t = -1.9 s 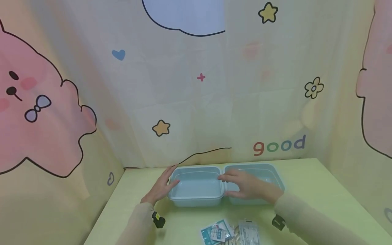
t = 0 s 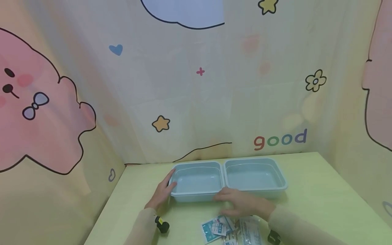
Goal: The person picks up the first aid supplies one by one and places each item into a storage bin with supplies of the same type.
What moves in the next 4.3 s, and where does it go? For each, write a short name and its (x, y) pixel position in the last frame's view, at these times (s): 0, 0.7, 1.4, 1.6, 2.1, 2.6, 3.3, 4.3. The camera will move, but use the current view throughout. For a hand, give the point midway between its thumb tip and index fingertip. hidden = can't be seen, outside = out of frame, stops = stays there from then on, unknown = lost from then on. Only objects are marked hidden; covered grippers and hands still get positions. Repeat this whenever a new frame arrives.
small white alcohol wipe packet: (219, 229) (219, 229) (219, 229) (219, 229) (218, 230) (217, 230) (217, 228) (211, 213)
right hand: (217, 201) (215, 211) (216, 219) (216, 220) (218, 222) (218, 221) (218, 219) (211, 206)

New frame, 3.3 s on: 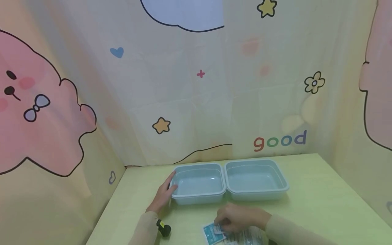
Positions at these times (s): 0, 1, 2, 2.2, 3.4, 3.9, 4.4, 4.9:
small white alcohol wipe packet: (218, 229) (212, 214) (208, 202) (208, 196) (207, 182) (205, 178) (205, 175) (205, 174)
right hand: (219, 220) (212, 207) (209, 195) (209, 190) (208, 176) (208, 173) stops

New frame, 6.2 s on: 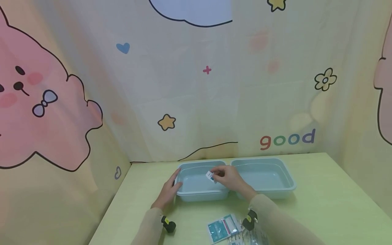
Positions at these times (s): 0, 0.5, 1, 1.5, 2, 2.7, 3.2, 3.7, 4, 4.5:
small white alcohol wipe packet: (211, 176) (206, 188) stops
right hand: (212, 171) (212, 171) (212, 171) (212, 170) (211, 171) (210, 174) (211, 176) (211, 181) (212, 185) (211, 191)

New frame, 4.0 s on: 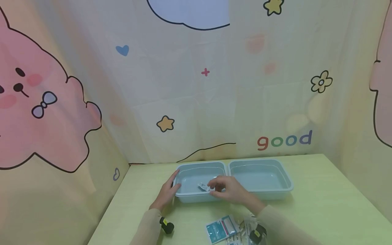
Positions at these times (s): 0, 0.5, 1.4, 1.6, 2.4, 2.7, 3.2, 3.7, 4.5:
right hand: (210, 186) (210, 192) (210, 200) (210, 200) (210, 204) (211, 208) (212, 210) (212, 212) (215, 217)

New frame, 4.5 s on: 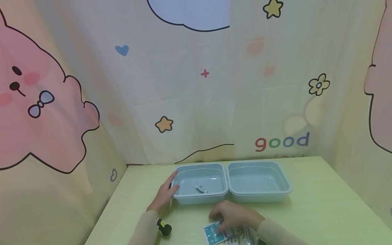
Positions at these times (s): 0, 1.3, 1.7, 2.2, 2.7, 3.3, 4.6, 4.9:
teal and white dressing packet: (219, 231) (220, 232) (220, 232) (220, 231) (220, 229) (219, 225) (218, 217) (218, 216)
right hand: (213, 219) (216, 224) (216, 223) (216, 222) (216, 220) (216, 215) (215, 209) (215, 207)

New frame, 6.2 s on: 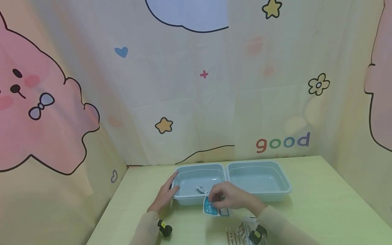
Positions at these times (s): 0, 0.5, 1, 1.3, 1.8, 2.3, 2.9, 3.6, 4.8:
teal and white dressing packet: (215, 207) (213, 202) (212, 197) (212, 195) (211, 193) (210, 190) (210, 189) (202, 230) (202, 230)
right hand: (212, 199) (212, 194) (212, 189) (211, 187) (210, 184) stops

